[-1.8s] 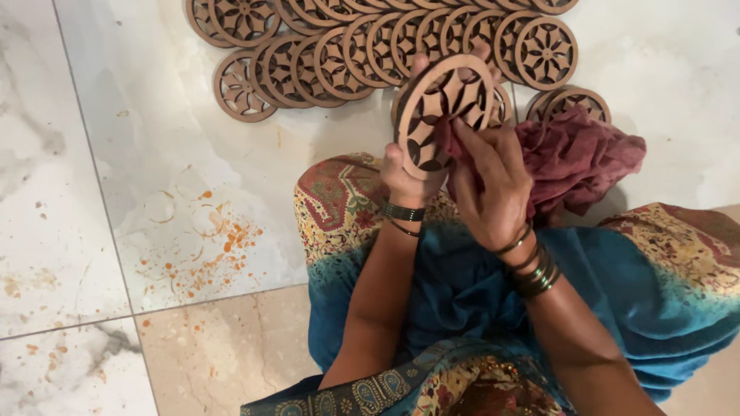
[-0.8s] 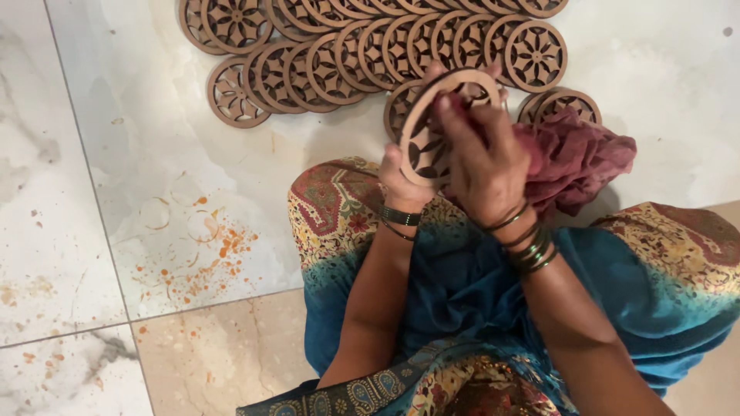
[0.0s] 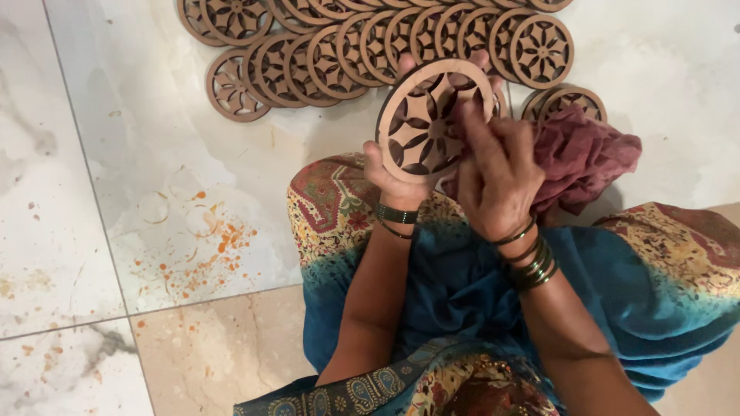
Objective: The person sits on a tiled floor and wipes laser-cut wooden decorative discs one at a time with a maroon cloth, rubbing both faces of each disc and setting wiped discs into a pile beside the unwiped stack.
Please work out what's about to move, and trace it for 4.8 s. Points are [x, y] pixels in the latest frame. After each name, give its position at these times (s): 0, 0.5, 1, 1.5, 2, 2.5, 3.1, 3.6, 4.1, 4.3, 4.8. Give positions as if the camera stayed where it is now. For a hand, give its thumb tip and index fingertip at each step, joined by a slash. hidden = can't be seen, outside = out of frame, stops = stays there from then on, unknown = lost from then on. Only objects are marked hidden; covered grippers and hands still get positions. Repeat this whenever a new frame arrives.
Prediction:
laser-cut wooden disc with floral pattern: [437, 122] [425, 120] [426, 120] [422, 116] [404, 111] [409, 114] [426, 115] [423, 116] [432, 118] [437, 113] [456, 118]
maroon cloth: [562, 159] [562, 161] [551, 164] [557, 161] [551, 165] [551, 166] [554, 163] [552, 163] [541, 168] [549, 166] [555, 168]
left hand: [362, 145]/[411, 67] [351, 143]/[393, 62] [362, 144]/[399, 65] [363, 141]/[392, 72] [350, 140]/[382, 78] [357, 145]/[377, 79] [384, 145]/[403, 78] [385, 151]/[395, 65] [386, 145]/[416, 76] [398, 141]/[421, 96] [427, 148]/[456, 75]
right hand: [478, 151]/[470, 106] [477, 155]/[463, 114] [509, 142]/[495, 113] [465, 161]/[470, 117] [446, 173]/[441, 134] [451, 173]/[443, 130] [478, 142]/[460, 106] [466, 152]/[452, 111] [495, 107]/[489, 65] [446, 150]/[437, 111] [468, 149]/[463, 101]

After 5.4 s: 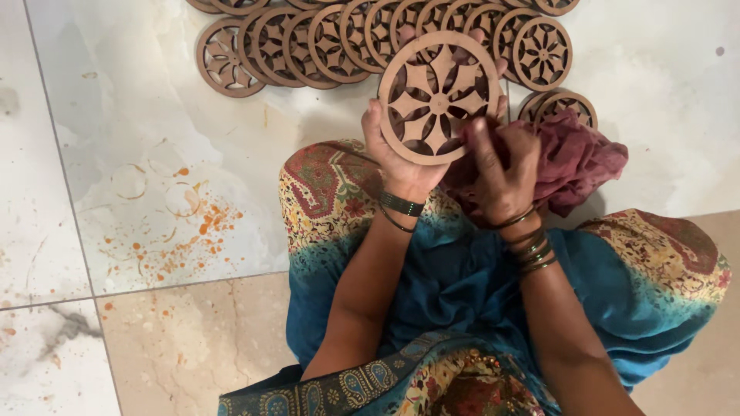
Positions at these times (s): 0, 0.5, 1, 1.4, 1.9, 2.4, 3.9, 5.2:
laser-cut wooden disc with floral pattern: [439, 99] [420, 94] [425, 95] [471, 118] [467, 112] [445, 102] [534, 132] [560, 156]
maroon cloth: [549, 162] [538, 163] [535, 167] [556, 164] [546, 160] [541, 160] [552, 163] [558, 145]
left hand: [369, 106]/[416, 42] [352, 103]/[387, 61] [352, 98]/[403, 61] [403, 106]/[468, 73] [396, 96]/[466, 60] [440, 95]/[445, 61] [530, 148]/[541, 121] [542, 175]/[566, 153]
right hand: [484, 147]/[476, 122] [443, 185]/[434, 154] [447, 193]/[435, 156] [464, 129]/[461, 89] [430, 190]/[413, 166] [435, 183]/[439, 150] [610, 74]/[583, 71] [602, 88]/[581, 97]

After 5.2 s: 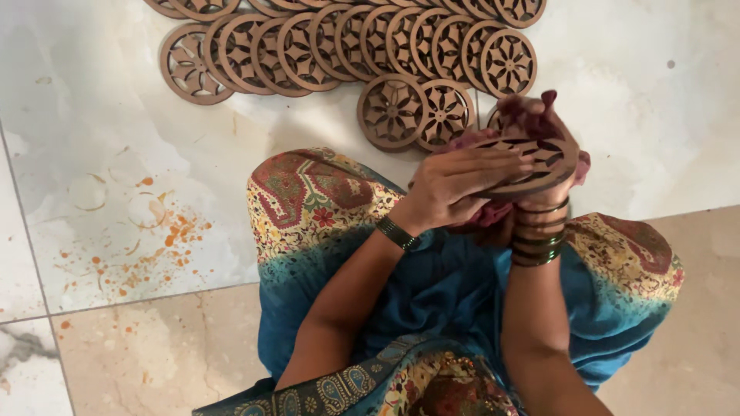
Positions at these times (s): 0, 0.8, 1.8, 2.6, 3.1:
laser-cut wooden disc with floral pattern: [517, 168] [457, 114] [496, 161] [495, 139] [486, 135]
maroon cloth: [518, 156] [508, 175] [512, 175] [511, 176] [537, 171]
left hand: [502, 185]/[522, 165] [443, 111]/[443, 95] [499, 163]/[506, 137] [466, 173]/[495, 138] [471, 162]/[472, 144]
right hand: [557, 101]/[537, 110] [580, 132]/[582, 117] [554, 127]/[530, 120] [538, 116]/[525, 115] [474, 149]/[487, 140]

